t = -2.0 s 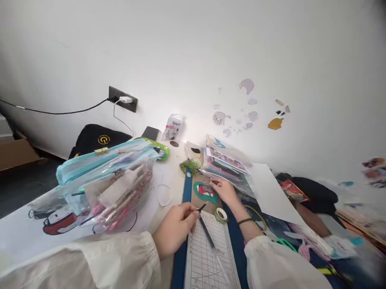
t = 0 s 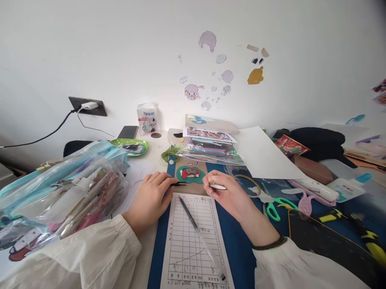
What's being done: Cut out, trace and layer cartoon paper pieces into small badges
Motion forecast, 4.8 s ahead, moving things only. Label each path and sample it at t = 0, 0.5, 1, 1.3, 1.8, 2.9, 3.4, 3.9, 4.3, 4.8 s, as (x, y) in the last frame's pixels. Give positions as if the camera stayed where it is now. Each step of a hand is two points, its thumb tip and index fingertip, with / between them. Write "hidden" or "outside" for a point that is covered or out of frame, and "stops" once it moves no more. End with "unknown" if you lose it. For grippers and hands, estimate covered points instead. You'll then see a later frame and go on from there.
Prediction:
green tape roll: (217, 186) (222, 180) (167, 174) (144, 171) (160, 173) (173, 177) (176, 183) (155, 174) (146, 170) (147, 170)
black tweezers: (177, 184) (178, 184) (168, 185) stops
left hand: (172, 186)/(179, 183) (171, 187)/(177, 187) (193, 248)/(195, 250) (190, 244)/(187, 257) (149, 183)/(152, 182) (169, 177)/(166, 190) (174, 191)/(168, 192) (136, 174)/(145, 188) (180, 254)/(175, 261) (181, 246)/(175, 254)
right hand: (210, 177)/(211, 184) (219, 170)/(211, 170) (164, 168)/(165, 174) (136, 175)/(138, 170) (155, 180)/(157, 168) (169, 184)/(172, 174) (171, 194)/(169, 177) (148, 175)/(144, 171) (142, 176)/(138, 172) (165, 161)/(163, 166)

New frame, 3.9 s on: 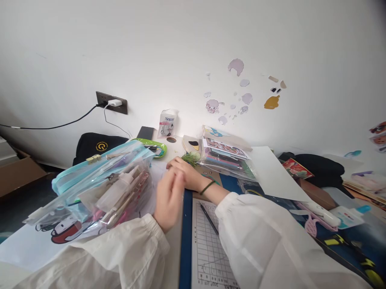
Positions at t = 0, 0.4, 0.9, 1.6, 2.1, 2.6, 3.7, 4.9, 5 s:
green tape roll: (183, 176) (169, 171) stops
clear pen with black grip: (211, 222) (211, 222) (211, 222) (211, 222) (211, 222) (238, 245) (238, 212) (296, 287) (276, 273)
gray paper cutout: hidden hidden hidden (208, 178) (223, 185) (228, 209) (226, 217) stops
left hand: (184, 175)/(186, 188) (223, 251)/(214, 258) (220, 244)/(211, 252) (211, 219)/(210, 228) (212, 215)/(217, 212) (214, 216)/(210, 218) (225, 213)/(215, 230) outside/(137, 253) outside/(125, 253)
right hand: (171, 176)/(168, 172) (164, 177)/(161, 171) (194, 166)/(189, 169) (209, 182)/(208, 178) (223, 188)/(223, 186) (230, 212)/(228, 209) unknown

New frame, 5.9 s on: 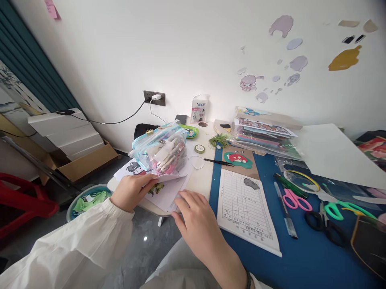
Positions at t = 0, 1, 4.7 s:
sheet with cartoon figure and cloud outline: (148, 173) (152, 178) (147, 202)
left hand: (156, 178)/(157, 181) (158, 201)/(167, 190) unknown
right hand: (176, 208)/(172, 205) (173, 221)/(173, 200) unknown

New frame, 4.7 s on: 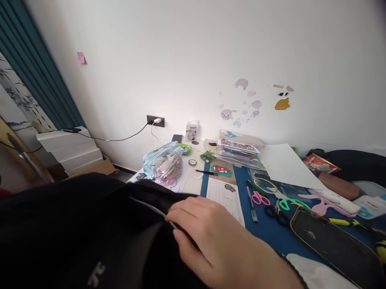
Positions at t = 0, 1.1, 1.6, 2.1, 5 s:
black fabric bag: (109, 237) (178, 246) (172, 280) (183, 284) outside
bundle of white printed sheets: (151, 209) outside outside outside (176, 288)
right hand: (180, 228)/(174, 228) (164, 234)/(169, 240) (194, 276)/(192, 285) outside (193, 249)/(197, 259)

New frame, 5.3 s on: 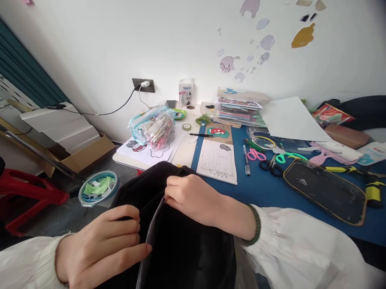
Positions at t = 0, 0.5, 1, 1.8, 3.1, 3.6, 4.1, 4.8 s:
black fabric bag: (175, 229) (174, 228) (174, 229) (169, 226) (172, 222) (170, 220) stops
bundle of white printed sheets: (153, 229) (155, 233) (156, 233) (175, 242) (175, 237) (171, 235) (174, 232) (173, 231)
left hand: (123, 254)/(154, 256) (127, 249)/(152, 253) (137, 252)/(158, 254) (139, 252)/(144, 261) (134, 240)/(140, 248) (134, 241)/(144, 256) (135, 242)/(145, 260) (131, 242)/(141, 259)
right hand: (168, 196)/(175, 205) (178, 211)/(173, 209) (172, 218)/(164, 216) (194, 223)/(194, 229) (196, 219)/(189, 230) (180, 209)/(159, 200) (196, 209)/(187, 214) (201, 219)/(176, 214)

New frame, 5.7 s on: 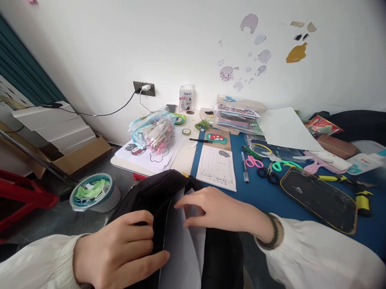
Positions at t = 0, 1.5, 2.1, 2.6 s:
left hand: (148, 264)/(167, 260) (146, 254)/(145, 263) (147, 265)/(170, 260) (142, 255)/(143, 268)
right hand: (184, 228)/(176, 213) (203, 220)/(205, 232) (183, 217)/(185, 219) (193, 220)/(194, 224)

